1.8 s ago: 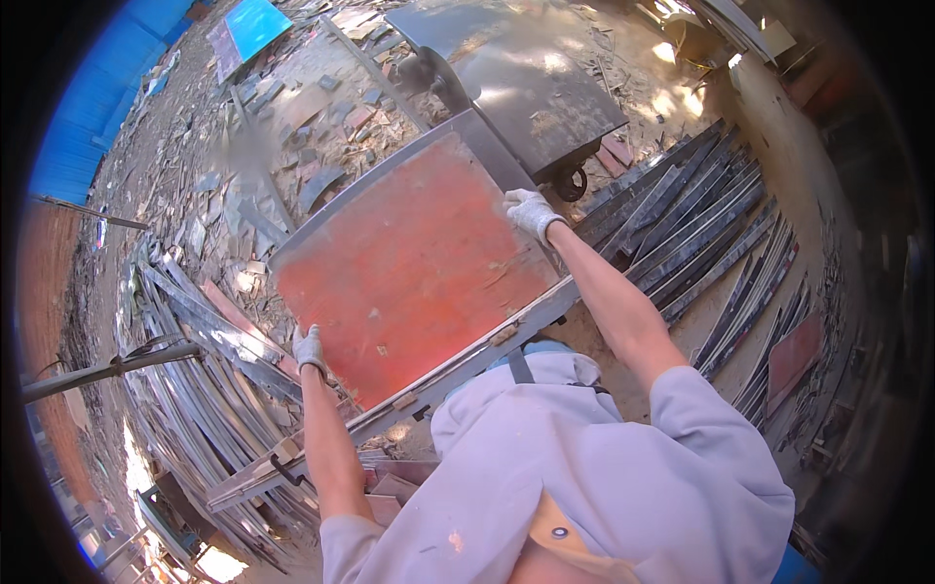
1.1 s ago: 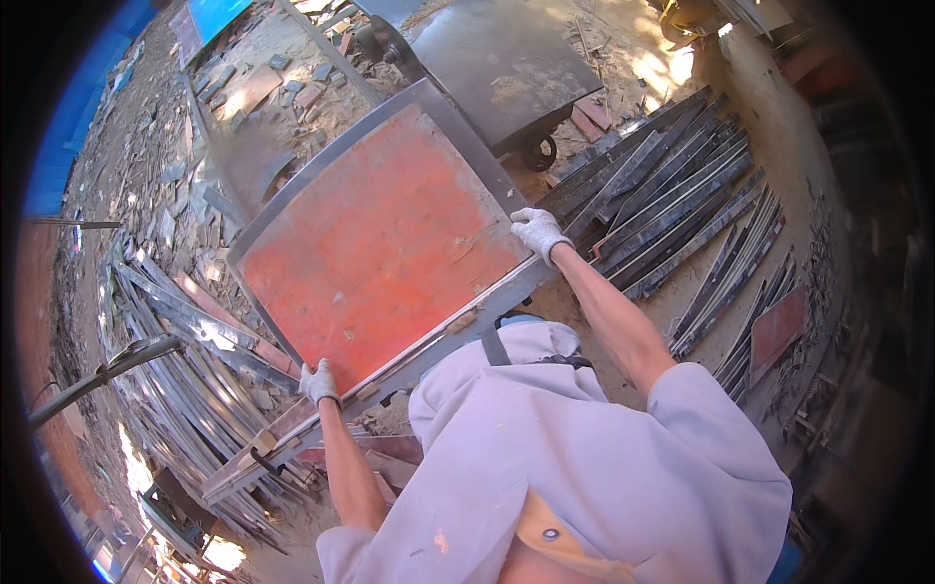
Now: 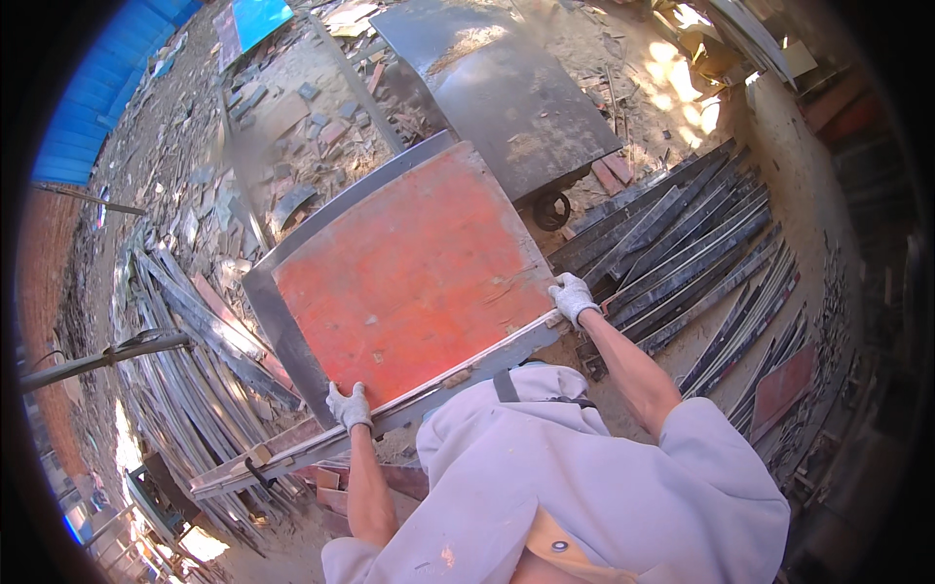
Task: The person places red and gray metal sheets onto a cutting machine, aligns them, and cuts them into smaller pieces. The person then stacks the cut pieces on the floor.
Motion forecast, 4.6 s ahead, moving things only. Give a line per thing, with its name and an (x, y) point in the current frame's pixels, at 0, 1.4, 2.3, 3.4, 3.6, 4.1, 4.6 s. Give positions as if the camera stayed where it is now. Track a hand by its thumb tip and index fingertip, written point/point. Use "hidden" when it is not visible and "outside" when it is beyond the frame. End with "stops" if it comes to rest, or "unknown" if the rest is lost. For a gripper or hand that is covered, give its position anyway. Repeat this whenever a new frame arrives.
red-orange sheet: (409, 274) (358, 183) (314, 133) (406, 314) (390, 320) (334, 353) (315, 367)
dark sliding saw table with fence: (394, 285) (340, 199) (300, 150) (373, 357) stops
left hand: (359, 386)/(332, 383) (307, 296)/(290, 295) (275, 232)/(263, 235) (329, 404)/(337, 401) (314, 410)/(321, 408) (301, 436)/(302, 439) (294, 442)/(289, 446)
right hand: (549, 290)/(555, 285) (438, 251)/(419, 229) (396, 178)/(378, 164) (544, 283)/(555, 285) (519, 288)/(531, 286) (425, 345)/(449, 333) (411, 362)/(436, 350)

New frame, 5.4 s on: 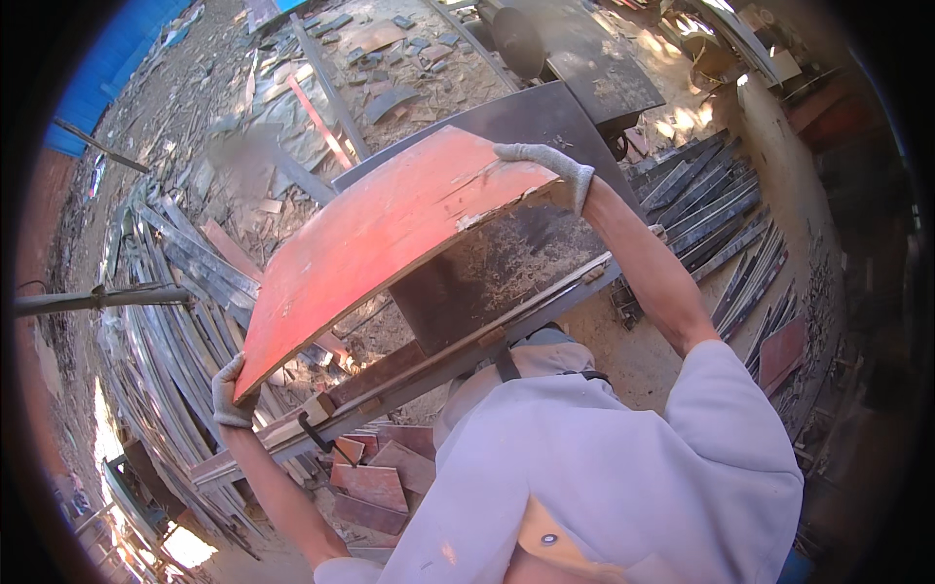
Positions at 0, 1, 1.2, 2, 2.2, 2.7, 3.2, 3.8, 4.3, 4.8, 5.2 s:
red-orange sheet: (373, 234) (368, 273) (374, 279) (484, 209) (476, 203) (433, 231) (406, 266) (388, 276) (385, 281) stops
left hand: (235, 356)/(245, 355) (397, 350)/(392, 329) (376, 395)/(364, 354) (413, 318)/(413, 303) (367, 334)/(371, 325) (346, 338)/(342, 338) (341, 365)/(326, 368) (333, 374)/(316, 376) (339, 388)/(317, 385) (541, 461)/(533, 464) (537, 469)/(528, 472)
right hand: (498, 150)/(496, 170) (471, 276)/(462, 290) (541, 160)/(511, 193) (520, 252)/(516, 249) (549, 221)/(522, 224) (567, 207)/(566, 198) (539, 264)/(539, 259) (523, 282)/(526, 267) (525, 281)/(526, 265) (519, 285)/(523, 273) (503, 284)/(517, 268)

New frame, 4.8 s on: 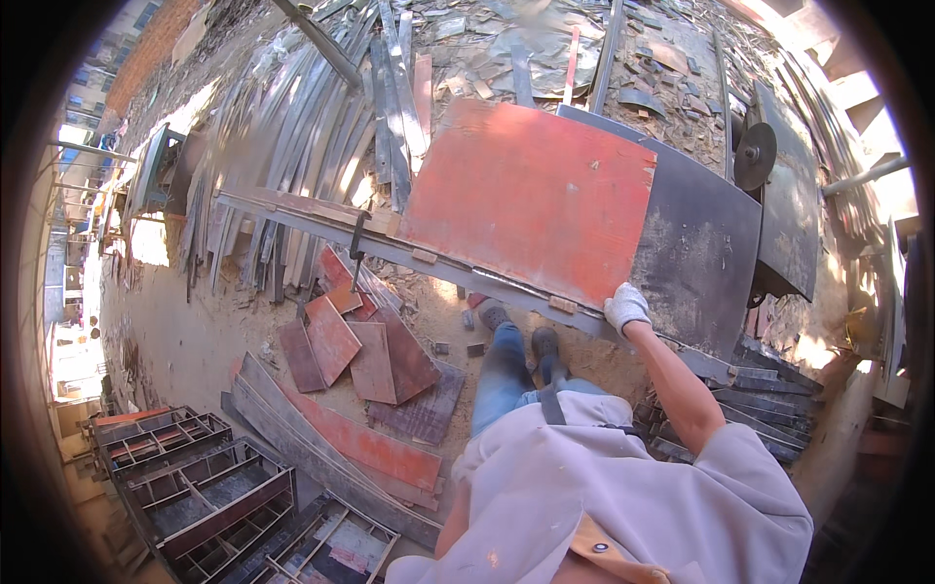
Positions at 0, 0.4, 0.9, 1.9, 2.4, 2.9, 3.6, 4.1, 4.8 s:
red-orange sheet: (529, 197) (531, 191) (544, 192) (668, 309) (674, 310) (675, 307) (718, 337) (711, 348) (722, 354)
left hand: (472, 448)/(463, 445) (462, 451)/(453, 446) (420, 387)/(418, 384) (661, 248)/(649, 215) (639, 222)/(619, 190) (598, 219)/(581, 220) (685, 236)/(686, 236) (670, 259)/(669, 254) (652, 282)/(653, 279)
right hand: (613, 302)/(622, 298) (603, 288)/(621, 291) (614, 260)/(611, 256) (730, 421)/(717, 431) (740, 415)/(725, 430) (752, 408)/(741, 419) (743, 406)/(738, 396) (728, 420)/(726, 415) (741, 419)/(742, 413)

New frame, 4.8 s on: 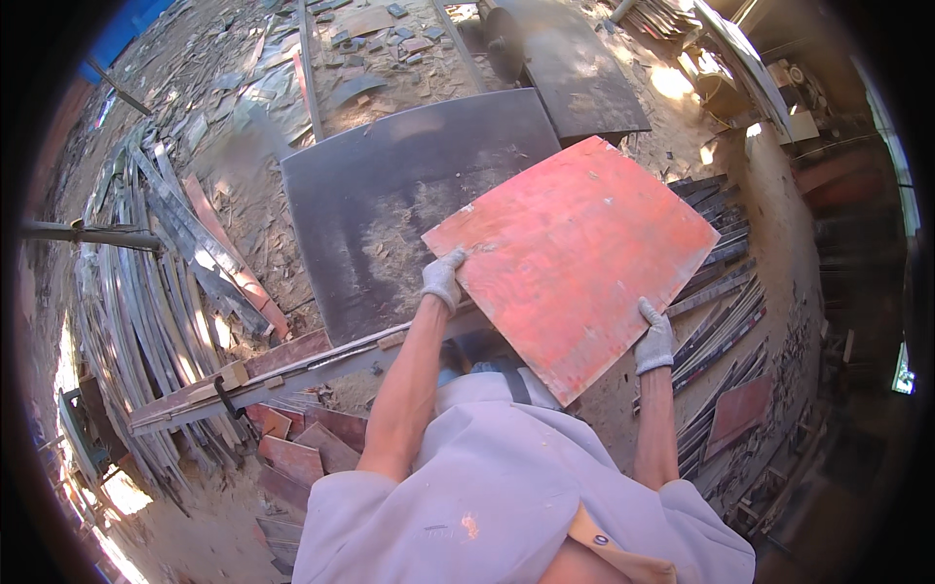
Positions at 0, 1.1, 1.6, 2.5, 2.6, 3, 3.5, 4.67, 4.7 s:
red-orange sheet: (577, 260) (647, 130) (623, 72) (588, 56) (587, 57) (601, 67) (613, 132) (324, 256) (326, 253)
left hand: (463, 249)/(464, 243) (600, 164)/(598, 168) (583, 100)/(579, 105) (541, 93)/(546, 97) (540, 92)/(545, 95) (527, 88)/(531, 94) (556, 164)/(555, 170) (246, 317)/(240, 319) (246, 318)/(240, 320)
right hand: (642, 301)/(641, 292) (678, 181)/(678, 180) (658, 105)/(659, 107) (628, 85)/(633, 97) (625, 88)/(634, 101) (634, 90)/(641, 105) (681, 173)/(677, 180) (454, 284)/(464, 285) (453, 284)/(464, 285)

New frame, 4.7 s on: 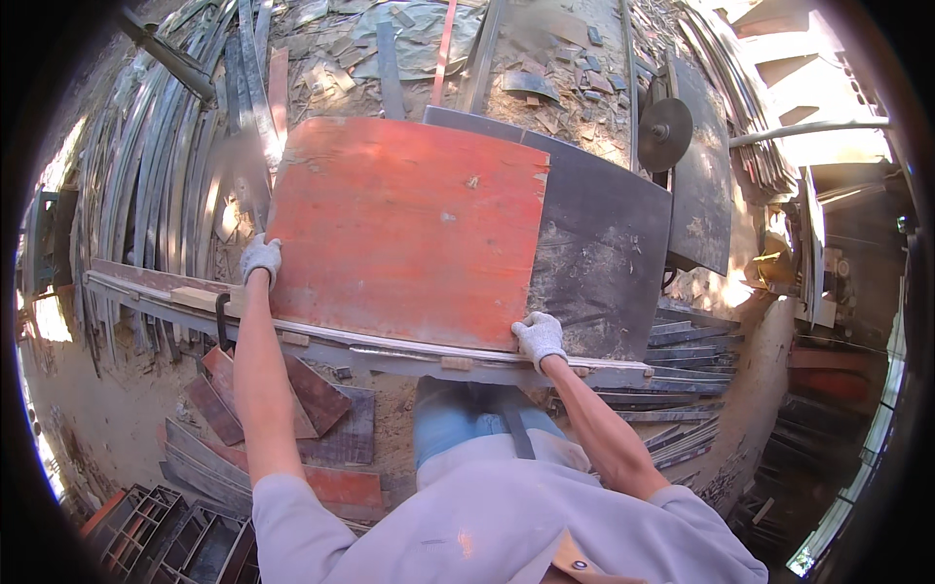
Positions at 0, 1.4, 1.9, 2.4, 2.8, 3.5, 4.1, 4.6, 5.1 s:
maroon-brown sheet: hidden (311, 385) (308, 458) (328, 493) (477, 446) (640, 300) (609, 287) (628, 301) (640, 321)
left hand: (272, 245)/(263, 242) (397, 494)/(387, 491) (375, 511)/(383, 501) (331, 527)/(336, 517) (396, 464)/(389, 445) (517, 320)/(504, 295) (485, 325)/(474, 303) (494, 332)/(488, 308) (572, 322)/(569, 321)
right hand: (514, 325)/(520, 329) (348, 397)/(355, 377) (342, 466)/(346, 456) (416, 530)/(427, 511) (562, 451)/(551, 460) (664, 316)/(649, 338) (611, 313)/(619, 306) (621, 318)/(621, 309) (671, 325)/(667, 312)

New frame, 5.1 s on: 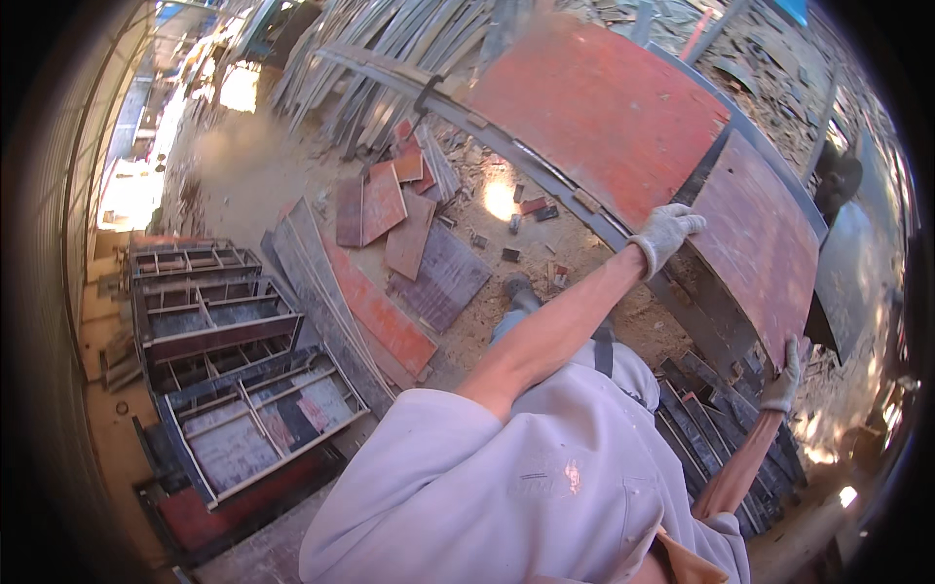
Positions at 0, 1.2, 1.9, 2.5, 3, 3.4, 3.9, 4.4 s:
maroon-brown sheet: (760, 241) (428, 227) (392, 216) stops
gray-purple sheet: (443, 277) (443, 277) (428, 288) (406, 295) (262, 397) hidden (797, 296) (784, 271)
left hand: (702, 223)/(700, 227) (390, 315)/(396, 321) (470, 362)/(459, 361) (401, 363)/(412, 357) (406, 303)/(399, 276) (637, 277)/(641, 234) (742, 228)/(765, 244) (683, 242)/(681, 230)
right hand: (781, 345)/(783, 333) (457, 228)/(463, 235) (470, 291)/(489, 287) (419, 364)/(431, 349) (439, 399)/(467, 335) (815, 405)/(804, 305) (815, 417)/(818, 405) (746, 389)/(751, 389)

